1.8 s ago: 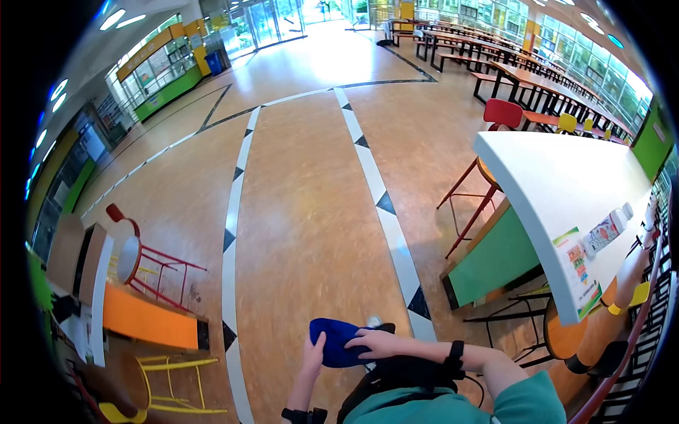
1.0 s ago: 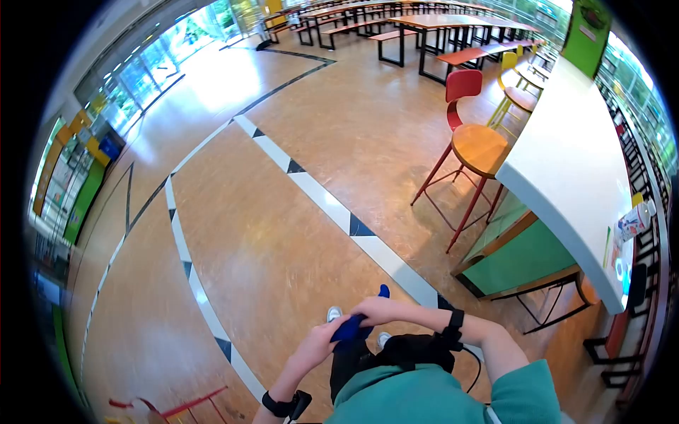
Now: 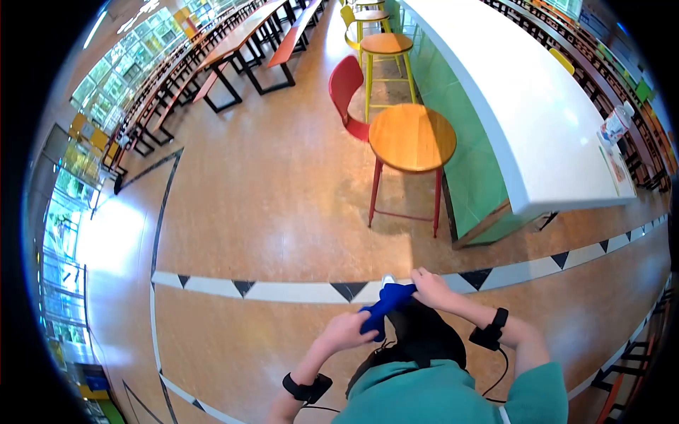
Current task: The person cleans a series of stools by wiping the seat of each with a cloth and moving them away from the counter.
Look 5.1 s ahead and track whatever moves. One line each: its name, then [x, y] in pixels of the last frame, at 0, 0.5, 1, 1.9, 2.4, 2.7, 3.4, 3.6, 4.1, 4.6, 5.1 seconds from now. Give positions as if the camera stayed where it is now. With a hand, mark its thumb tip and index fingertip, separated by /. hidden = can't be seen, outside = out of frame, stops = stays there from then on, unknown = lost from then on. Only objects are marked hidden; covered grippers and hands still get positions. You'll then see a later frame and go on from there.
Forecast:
blue cloth: [386, 303] [392, 188] [378, 144] [435, 142] [439, 127] [410, 127] [410, 140] [425, 131] [416, 128] [418, 140] [409, 146]
red stool with wooden seat: [412, 138] [412, 138] [412, 138] [412, 138] [407, 141] [411, 144] [412, 148] [411, 151] [413, 153] [412, 153] [412, 140]
left hand: [373, 332]/[364, 324] [388, 199]/[388, 187] [325, 167]/[351, 163] [355, 78]/[352, 57] [347, 80]/[353, 71] [346, 78]/[351, 73] [345, 78]/[350, 75] [346, 78]/[350, 75] [343, 79]/[348, 76] [342, 80]/[348, 77] [350, 78]/[351, 69]
right hand: [411, 293]/[414, 279] [390, 195]/[386, 195] [397, 138]/[396, 137] [412, 142]/[421, 145] [416, 122]/[424, 127] [382, 137]/[389, 136] [432, 160]/[434, 156] [439, 137]/[443, 131] [388, 128]/[390, 128] [394, 159]/[387, 154] [371, 166]/[370, 165]

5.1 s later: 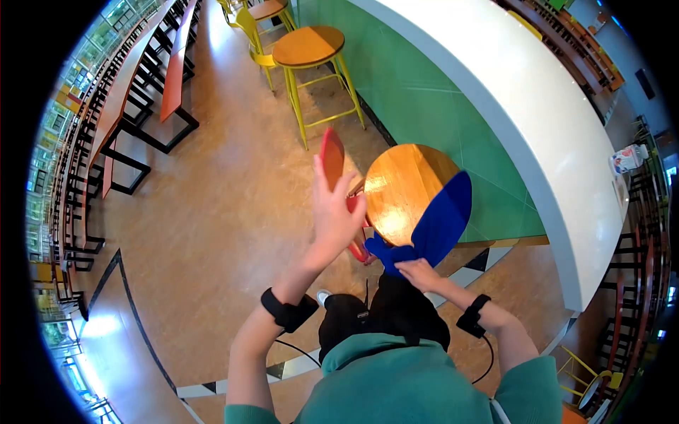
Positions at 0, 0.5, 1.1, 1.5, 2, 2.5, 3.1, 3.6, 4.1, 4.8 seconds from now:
blue cloth: [433, 228] [312, 282] [243, 228] [261, 165] [284, 103] [297, 47] [329, 46] [307, 34] [295, 44] [315, 32]
red stool with wooden seat: [416, 198] [435, 192] stops
left hand: [359, 196]/[353, 176] [229, 300]/[234, 305] [192, 279]/[195, 281] [181, 168]/[187, 168] [213, 72]/[218, 68] [240, 15]/[245, 5] [245, 17]/[239, 9] stops
right hand: [400, 272]/[394, 266] [309, 264]/[307, 259] [243, 205]/[243, 206] [263, 145]/[261, 149] [295, 86]/[295, 87] [304, 37]/[319, 37] [319, 49]/[329, 39] [296, 38]/[293, 32] [296, 58]/[290, 53] [318, 31]/[318, 31]

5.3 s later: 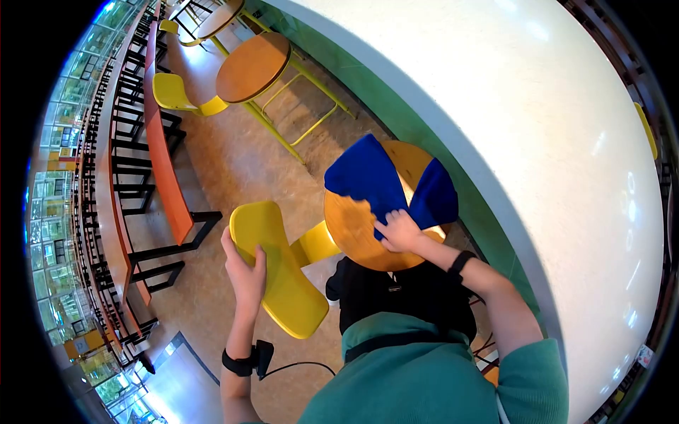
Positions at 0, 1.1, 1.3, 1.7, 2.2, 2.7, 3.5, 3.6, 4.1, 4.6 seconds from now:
blue cloth: [387, 193] [399, 239] [383, 268] [312, 346] [207, 298] [184, 195] [235, 67] [240, 68] [260, 71] [270, 62]
yellow stool with wooden seat: [388, 206] [388, 204] [390, 200] [402, 196] stops
left hand: [256, 247]/[231, 223] [260, 245]/[234, 221] [262, 240]/[234, 216] [236, 332]/[229, 315] [218, 338]/[216, 327] [196, 289]/[198, 283] [167, 86]/[161, 81] [175, 84]/[168, 76] [169, 91]/[164, 82] [169, 90]/[169, 82]
right hand: [385, 240]/[382, 226] [367, 309]/[373, 298] [348, 327]/[354, 316] [296, 349]/[298, 334] [181, 287]/[183, 274] [177, 174]/[186, 171] [240, 43]/[257, 33] [246, 57]/[257, 36] [258, 70]/[258, 56] [267, 50]/[266, 38]

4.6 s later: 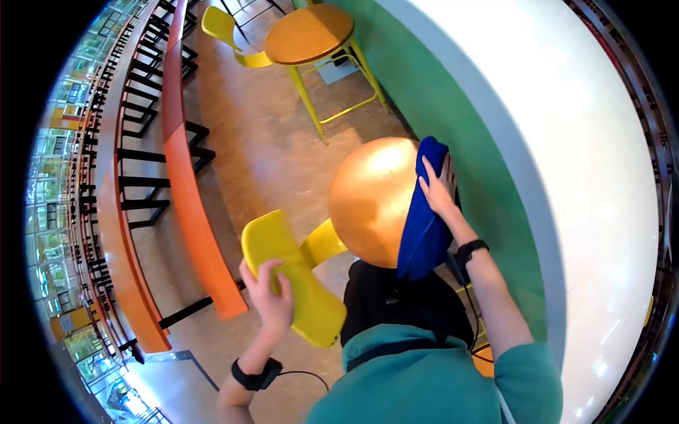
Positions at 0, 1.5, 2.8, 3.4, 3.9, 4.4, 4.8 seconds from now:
blue cloth: [426, 212] [419, 200] [399, 284] [253, 285] [232, 243] [259, 161] [278, 155]
yellow stool with wooden seat: [387, 201] [390, 202] [401, 197] stops
left hand: [279, 274]/[279, 261] [276, 276]/[282, 272] [253, 308]/[238, 272] [182, 323]/[170, 307] [166, 279]/[166, 270] [155, 187]/[159, 179] [164, 100]/[171, 86]
right hand: [420, 178]/[425, 155] [369, 215]/[351, 203] [367, 304]/[360, 287] [262, 290]/[245, 283] [238, 242]/[228, 233] [260, 169]/[257, 153] [282, 153]/[286, 136]

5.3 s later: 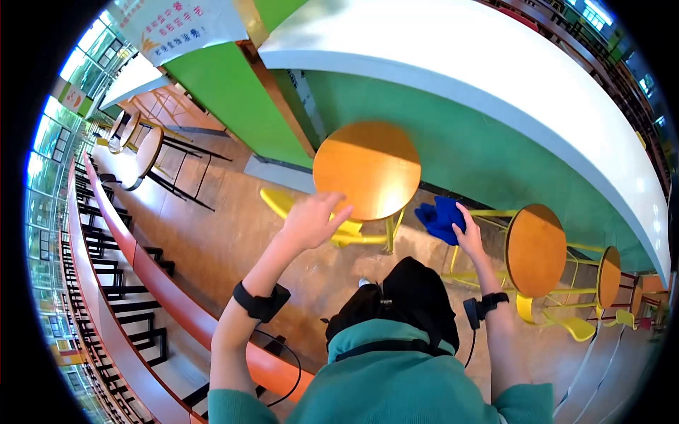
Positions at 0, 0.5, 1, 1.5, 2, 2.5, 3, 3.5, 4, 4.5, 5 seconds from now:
blue cloth: [441, 219] [393, 166] [390, 165] [366, 179] [385, 183] [384, 138] [363, 138] [375, 154] [381, 157] [403, 173] [390, 255]
left hand: [348, 213]/[339, 200] [351, 218]/[337, 201] [348, 237]/[329, 225] [345, 231]/[327, 228] [345, 228]/[327, 226] [344, 227]/[326, 226] [346, 225]/[326, 225] [346, 225]/[328, 225] [346, 228]/[328, 224] [342, 230]/[329, 225] [303, 340]/[287, 323]
right hand: [453, 224]/[459, 202] [397, 177]/[387, 156] [388, 177]/[374, 157] [357, 198]/[336, 183] [406, 191]/[386, 192] [391, 142]/[371, 138] [342, 151]/[328, 151] [370, 180]/[360, 188] [388, 182]/[377, 190] [393, 199]/[379, 182] [377, 217]/[383, 211]

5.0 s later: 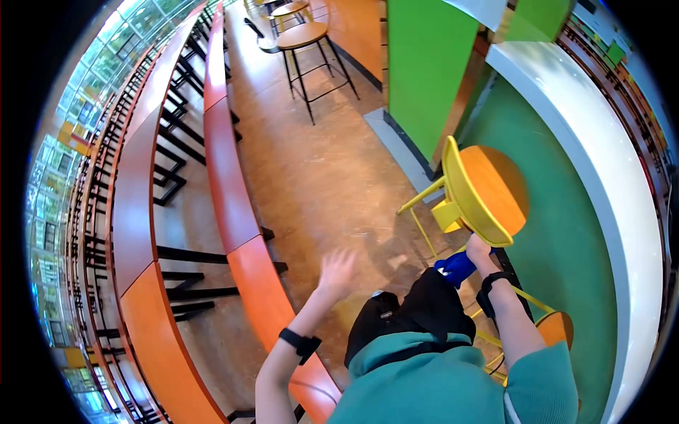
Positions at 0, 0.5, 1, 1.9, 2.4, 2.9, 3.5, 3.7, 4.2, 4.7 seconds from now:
blue cloth: [456, 267] [452, 253] [429, 254] [235, 71] [289, 24] [297, 28] [296, 34] [290, 36] [289, 38] [311, 37]
left hand: [359, 276]/[357, 252] [305, 275]/[300, 266] [268, 182]/[264, 182] [250, 49]/[256, 48] [263, 7]/[266, 1] [250, 31]/[242, 29] stops
right hand: [472, 231]/[476, 231] [459, 239]/[472, 234] [436, 260]/[439, 262] [252, 60]/[252, 57] [290, 20]/[292, 20] [297, 35]/[295, 28] [289, 40]/[292, 33] [284, 42]/[287, 34] [290, 43]/[283, 40] [326, 38]/[316, 36]

